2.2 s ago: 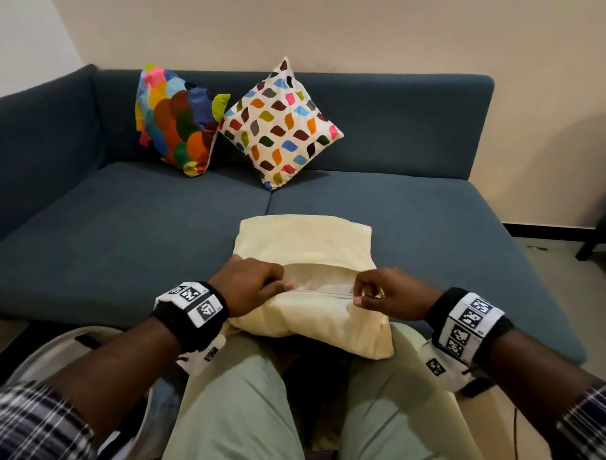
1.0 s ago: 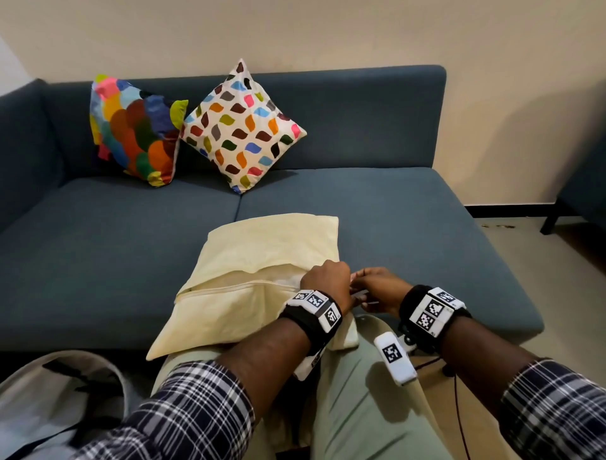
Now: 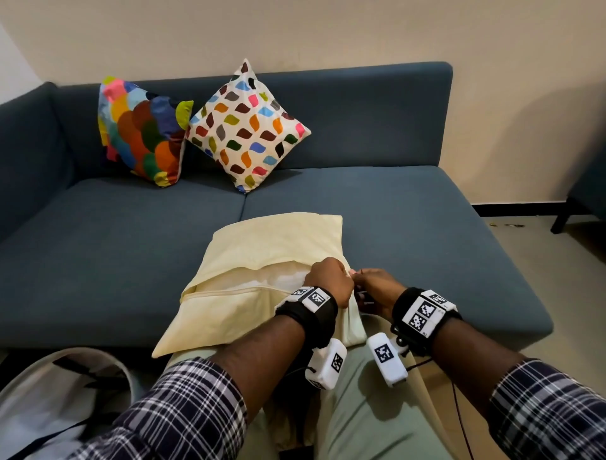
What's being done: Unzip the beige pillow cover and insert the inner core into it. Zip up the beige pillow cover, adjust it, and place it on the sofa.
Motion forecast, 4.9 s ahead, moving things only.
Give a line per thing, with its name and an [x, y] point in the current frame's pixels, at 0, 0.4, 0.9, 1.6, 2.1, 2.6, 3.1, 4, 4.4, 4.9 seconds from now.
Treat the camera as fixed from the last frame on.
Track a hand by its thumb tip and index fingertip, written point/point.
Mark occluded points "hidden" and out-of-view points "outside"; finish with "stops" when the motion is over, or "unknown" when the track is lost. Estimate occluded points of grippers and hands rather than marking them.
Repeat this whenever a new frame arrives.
beige pillow: [267, 278] [275, 269] [281, 274] [265, 283] [266, 284] [271, 278] [253, 239] [240, 243] [240, 245] [253, 228]
left hand: [350, 281]/[347, 290] [308, 264]/[311, 273] [247, 268]/[243, 276] [188, 295]/[186, 294] [183, 308]/[183, 308] [190, 308]/[234, 280] [169, 205]/[179, 200] [223, 212]/[209, 162] [225, 185]/[221, 187] [258, 192]/[247, 162]
right hand: [348, 276]/[356, 282] [357, 272]/[362, 280] [340, 267]/[355, 281] [303, 278]/[313, 274] [309, 278]/[318, 272] [344, 312]/[348, 283] [342, 168]/[339, 169] [281, 180]/[300, 172] [301, 166]/[290, 178] [294, 254]/[299, 237]

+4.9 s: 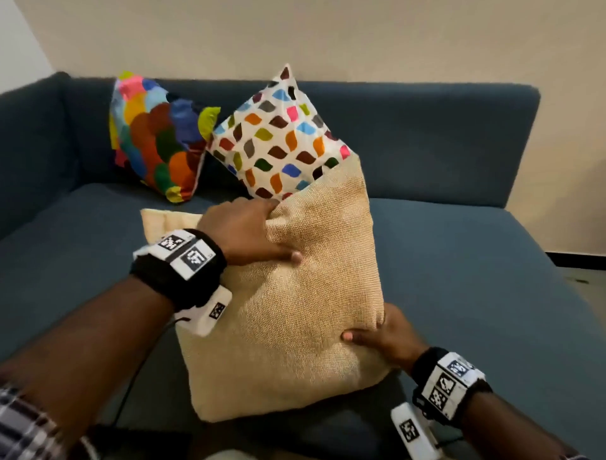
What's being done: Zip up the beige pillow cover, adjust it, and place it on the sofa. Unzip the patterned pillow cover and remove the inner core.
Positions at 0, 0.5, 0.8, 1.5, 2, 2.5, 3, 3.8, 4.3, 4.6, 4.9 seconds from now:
beige pillow: [289, 299] [368, 183] [435, 122] [432, 165] [418, 173] [427, 175] [439, 156] [447, 143] [436, 147] stops
leaf-patterned pillow cover: [279, 138] [279, 138] [279, 138] [279, 138] [279, 138] [279, 138] [279, 138] [281, 142] [283, 155] [292, 134] [293, 168]
left hand: [305, 257]/[289, 204] [348, 28]/[336, 29] outside [418, 93]/[408, 96] [403, 111]/[396, 112] [410, 115]/[403, 114] [437, 109]/[442, 100] [309, 105]/[310, 91] [265, 133]/[251, 121] [269, 119]/[270, 105] [259, 142]/[282, 130]
right hand: [344, 341]/[347, 308] [477, 104]/[485, 91] outside [485, 106]/[489, 109] [467, 124]/[471, 125] [476, 121]/[478, 121] [472, 100]/[479, 85] [393, 129]/[385, 108] [294, 121]/[303, 105] [295, 55]/[316, 76] [326, 116]/[333, 120]

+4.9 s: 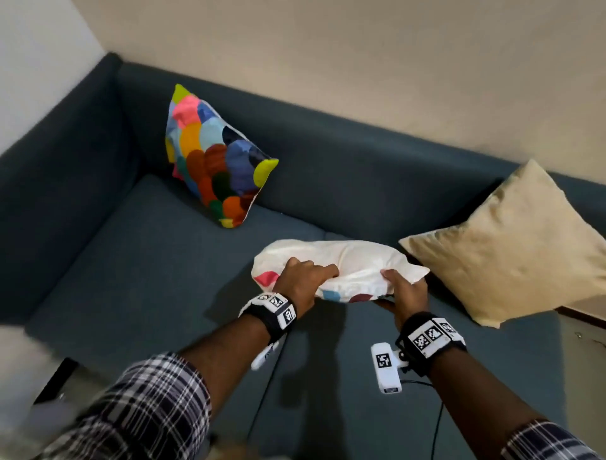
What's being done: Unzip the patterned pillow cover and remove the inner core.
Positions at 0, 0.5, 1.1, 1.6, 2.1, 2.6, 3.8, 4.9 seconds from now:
leaf-patterned pillow cover: [339, 269] [337, 368] [333, 386] [339, 419] [333, 456] [324, 453] [323, 439] [325, 440]
left hand: [308, 291]/[334, 275] [304, 434]/[284, 365] [299, 443]/[297, 417] outside/[286, 447] outside outside outside outside
right hand: [383, 272]/[391, 263] [395, 403]/[398, 381] [388, 446]/[396, 437] outside outside outside outside outside

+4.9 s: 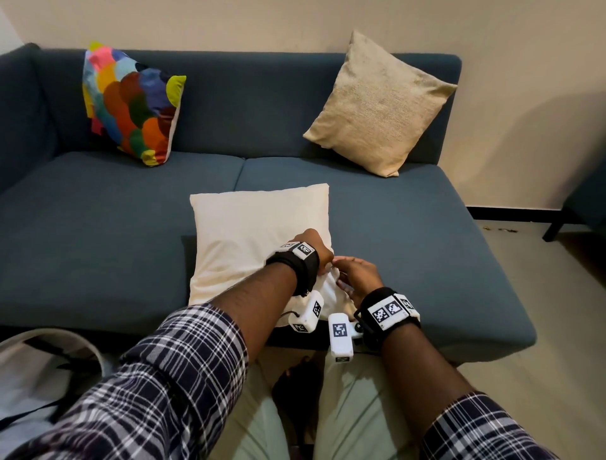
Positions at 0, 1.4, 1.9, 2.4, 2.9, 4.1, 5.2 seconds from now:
leaf-patterned pillow cover: [262, 247] [262, 249] [262, 253] [262, 254] [263, 254] [261, 259] [266, 260]
left hand: [330, 264]/[325, 266] [319, 248]/[314, 255] [319, 248]/[309, 249] [324, 253]/[326, 252] [321, 258]/[321, 252] [214, 262]/[210, 256] [225, 317]/[217, 304]
right hand: [334, 264]/[334, 260] [335, 255]/[338, 256] [331, 256]/[334, 256] [328, 258]/[332, 257] [332, 260]/[334, 259] [277, 260]/[290, 262] [265, 294]/[249, 292]

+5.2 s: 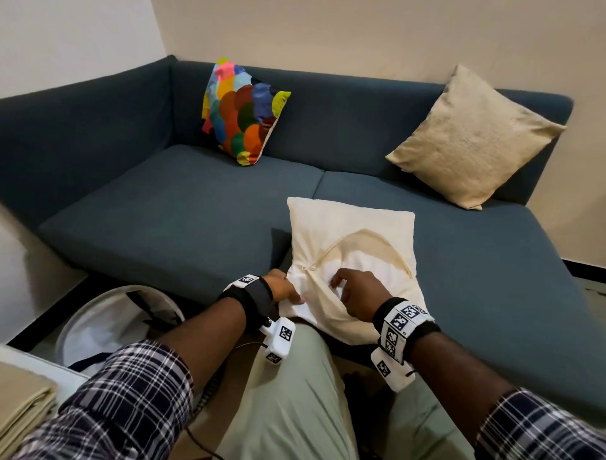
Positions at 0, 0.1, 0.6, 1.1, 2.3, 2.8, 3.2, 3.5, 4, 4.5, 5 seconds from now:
leaf-patterned pillow cover: [352, 266] [353, 265] [354, 264] [352, 265] [353, 268] [351, 256] [367, 249] [359, 253] [341, 248] [333, 254] [343, 261]
white inner pillow core: [367, 267] [367, 266] [369, 264] [371, 268] [360, 275] [351, 255] [364, 249] [364, 236] [353, 227] [341, 226] [350, 234]
left hand: [308, 310]/[295, 297] [302, 308]/[298, 295] [308, 273]/[293, 256] [301, 267]/[303, 270] [318, 296]/[304, 286] [301, 269]/[309, 260] [333, 253]/[336, 239] [333, 228]/[314, 224] [376, 281]/[376, 269] [373, 269]/[328, 269] [334, 247]/[315, 239]
right hand: [349, 297]/[334, 292] [342, 296]/[334, 288] [316, 270]/[330, 289] [331, 281]/[321, 282] [340, 302]/[318, 303] [368, 268]/[385, 288] [369, 311]/[385, 295] [380, 270]/[389, 269] [378, 252]/[380, 235] [363, 235]/[367, 227] [353, 270]/[352, 215]

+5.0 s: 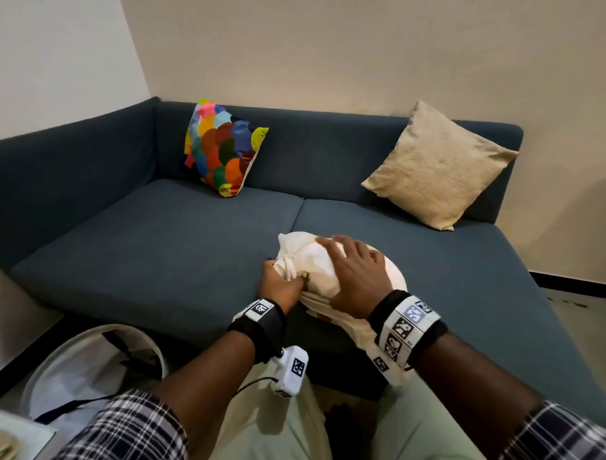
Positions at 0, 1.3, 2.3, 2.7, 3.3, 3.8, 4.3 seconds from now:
leaf-patterned pillow cover: [317, 289] [320, 268] [319, 267] [330, 285] [314, 295] [316, 242] [320, 305]
white inner pillow core: [322, 263] [375, 219] [424, 228] [397, 239] [365, 231] [366, 238] [362, 240]
left hand: [308, 275]/[291, 268] [259, 225]/[256, 235] [225, 212]/[233, 215] [266, 214]/[253, 199] [309, 220]/[307, 228] [385, 308]/[351, 228] [326, 308]/[322, 235]
right hand: [327, 298]/[322, 244] [386, 234]/[378, 219] [430, 217]/[425, 215] [405, 224]/[399, 225] [375, 287]/[384, 268] [359, 229]/[366, 221] [369, 224]/[375, 217]

